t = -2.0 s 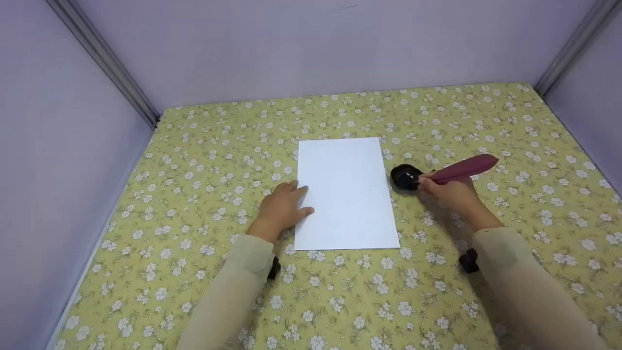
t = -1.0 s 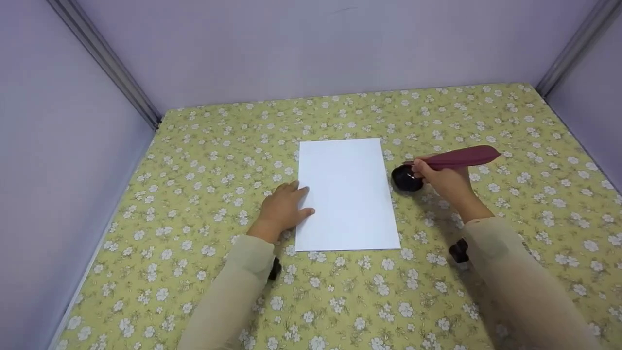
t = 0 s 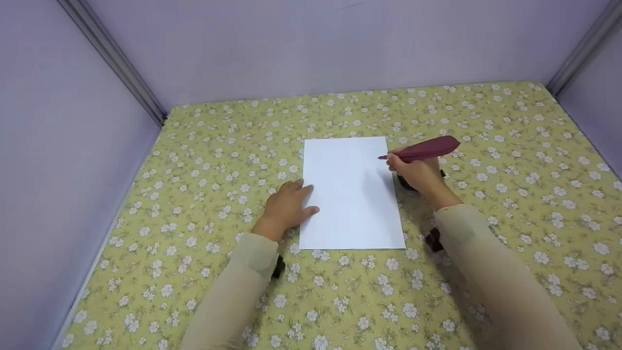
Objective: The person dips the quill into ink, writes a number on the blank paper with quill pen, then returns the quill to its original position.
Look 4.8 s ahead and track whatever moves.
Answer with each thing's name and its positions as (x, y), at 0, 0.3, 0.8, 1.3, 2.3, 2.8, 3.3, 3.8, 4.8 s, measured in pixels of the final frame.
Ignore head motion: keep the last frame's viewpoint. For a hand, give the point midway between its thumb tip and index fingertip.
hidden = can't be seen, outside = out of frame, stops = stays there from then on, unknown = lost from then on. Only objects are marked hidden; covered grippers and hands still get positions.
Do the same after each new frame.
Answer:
maroon feather quill pen: (423, 150) (415, 152) (403, 158) (397, 161) (390, 167) (390, 171) (391, 176) (396, 181) (415, 185)
right hand: (387, 153) (381, 158) (374, 168) (370, 172) (361, 184) (361, 190) (362, 197) (365, 201) (382, 206)

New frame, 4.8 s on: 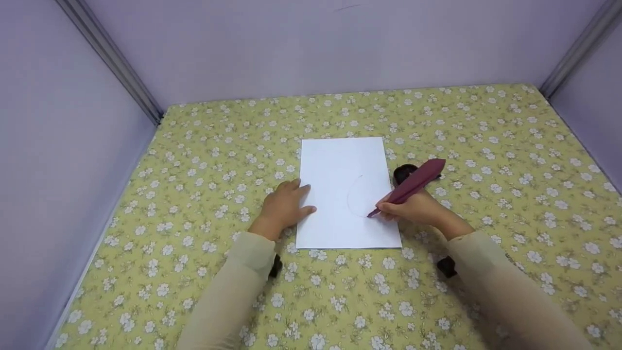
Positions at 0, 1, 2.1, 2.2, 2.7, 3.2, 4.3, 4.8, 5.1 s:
maroon feather quill pen: (411, 185) (423, 179) (415, 170) (414, 170) (405, 169) (398, 169) (388, 173) (387, 173) (396, 162)
right hand: (379, 205) (389, 196) (381, 185) (380, 184) (373, 182) (367, 184) (358, 190) (357, 189) (357, 176)

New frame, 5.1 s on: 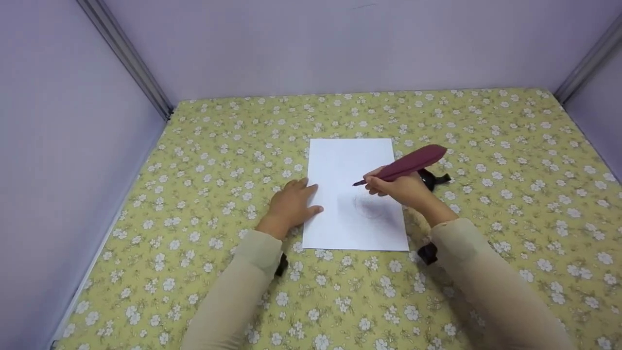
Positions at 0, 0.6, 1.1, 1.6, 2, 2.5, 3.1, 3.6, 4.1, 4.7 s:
maroon feather quill pen: (405, 164) (420, 150) (443, 148) (466, 151) (478, 154) (487, 159) (494, 162) (488, 168) (463, 190) (453, 213)
right hand: (366, 177) (374, 159) (392, 149) (416, 149) (429, 152) (440, 157) (448, 159) (445, 168) (441, 186) (441, 203)

